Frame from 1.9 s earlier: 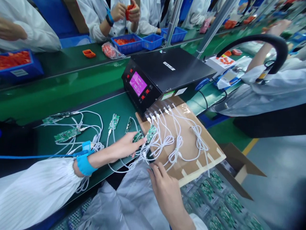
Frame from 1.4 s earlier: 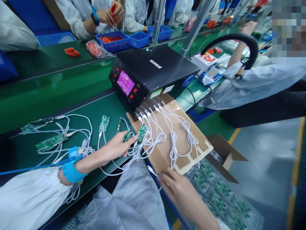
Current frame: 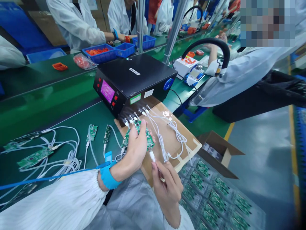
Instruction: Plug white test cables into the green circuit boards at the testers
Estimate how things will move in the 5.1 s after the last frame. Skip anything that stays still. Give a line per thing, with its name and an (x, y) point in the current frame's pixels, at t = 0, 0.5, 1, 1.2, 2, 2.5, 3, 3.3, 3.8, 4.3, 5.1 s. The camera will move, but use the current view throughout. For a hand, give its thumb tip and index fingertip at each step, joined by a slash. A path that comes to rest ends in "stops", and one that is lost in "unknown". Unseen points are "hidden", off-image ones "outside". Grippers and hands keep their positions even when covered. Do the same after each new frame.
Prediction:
green circuit board: (148, 138) (145, 141) (142, 144) (142, 145) (135, 160) (135, 162) (137, 164) (138, 166) (136, 166) (136, 167) (141, 168)
green circuit board: (139, 128) (135, 129) (132, 133) (134, 134) (125, 150) (125, 161) (127, 159) (127, 157) (126, 156) (126, 155) (131, 156)
white test cable: (163, 148) (161, 149) (158, 149) (158, 149) (158, 152) (156, 142) (153, 140) (152, 140) stops
left hand: (150, 115)/(147, 125) (145, 116)/(145, 125) (140, 125)/(143, 129) (140, 129)/(144, 131) (139, 144)/(139, 144) (132, 150)/(138, 151) (134, 152)/(138, 152) (136, 154)/(139, 154) (133, 155)/(138, 153) (133, 154)/(140, 153) (139, 154)/(144, 154)
right hand: (155, 164)/(152, 161) (151, 165)/(149, 162) (149, 169)/(146, 167) (150, 169)/(147, 169) (165, 193)/(153, 193) (156, 153)/(152, 146) (145, 156)/(141, 153) (144, 155)/(140, 153) (143, 155)/(140, 155) (143, 156)/(140, 156) (146, 157)/(141, 156)

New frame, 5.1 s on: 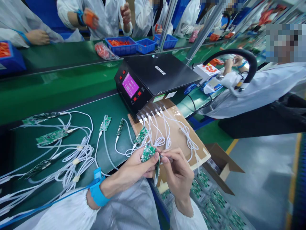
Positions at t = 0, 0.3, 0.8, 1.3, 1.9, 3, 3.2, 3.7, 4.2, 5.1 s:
green circuit board: (158, 167) (159, 168) (189, 178) (157, 173) stops
green circuit board: (149, 153) (149, 155) (127, 139) (128, 154) (171, 147) (169, 148) (168, 149) (168, 148) (170, 149) (178, 154)
white test cable: (168, 142) (169, 142) (187, 146) (190, 144) stops
white test cable: (189, 139) (189, 139) (189, 139) (189, 139) (193, 141) (190, 145) stops
left hand: (161, 154)/(161, 154) (165, 157)/(162, 157) (142, 135)/(139, 134) (135, 143)/(137, 138) (183, 143)/(171, 137) (177, 145)/(166, 144) (176, 145)/(166, 143) (179, 147)/(166, 151) (181, 148)/(167, 156) (176, 142)/(181, 148)
right hand: (163, 157)/(161, 155) (165, 160)/(162, 158) (190, 167)/(187, 167) (168, 169)/(167, 159) (189, 168)/(186, 162) (179, 165)/(181, 157) (179, 165)/(182, 157) (177, 165)/(180, 157) (177, 165)/(179, 158) (195, 177)/(192, 177)

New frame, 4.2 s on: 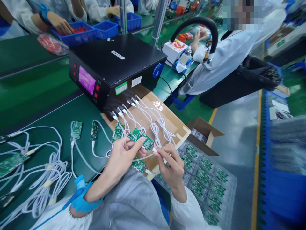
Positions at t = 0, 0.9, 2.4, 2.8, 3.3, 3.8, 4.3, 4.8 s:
green circuit board: (142, 140) (148, 144) (158, 151) (156, 150) (157, 150) (158, 151) (165, 151) (168, 139)
white test cable: (165, 130) (163, 130) (163, 123) (162, 122) (160, 123) (158, 125) (159, 125) (161, 115)
left hand: (150, 137)/(141, 148) (143, 133)/(152, 136) (157, 139)/(157, 143) (156, 138)/(156, 143) (159, 137)/(157, 143) (160, 139)/(159, 146) (169, 138)/(166, 144) (140, 138)/(144, 137)
right hand: (155, 152)/(152, 146) (176, 157)/(174, 157) (159, 138)/(160, 137) (158, 138)/(160, 138) (159, 139)/(159, 136) (161, 142)/(159, 140) (166, 140)/(164, 140) (164, 130)/(165, 133)

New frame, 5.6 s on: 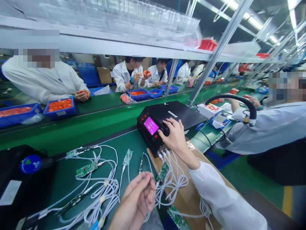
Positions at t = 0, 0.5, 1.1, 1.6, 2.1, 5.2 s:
left hand: (154, 175)/(152, 176) (154, 173)/(153, 175) (155, 173)/(154, 174) (157, 174)/(156, 175) (156, 172)/(154, 175) outside
right hand: (160, 130)/(162, 122) (160, 130)/(162, 122) (160, 130)/(162, 122) (160, 130)/(162, 122) (160, 130)/(162, 122) outside

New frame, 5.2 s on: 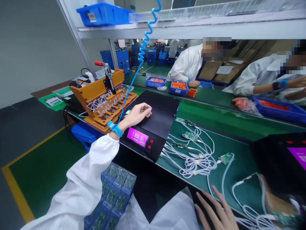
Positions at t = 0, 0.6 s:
right hand: (195, 206)/(191, 190) (160, 184)/(166, 178)

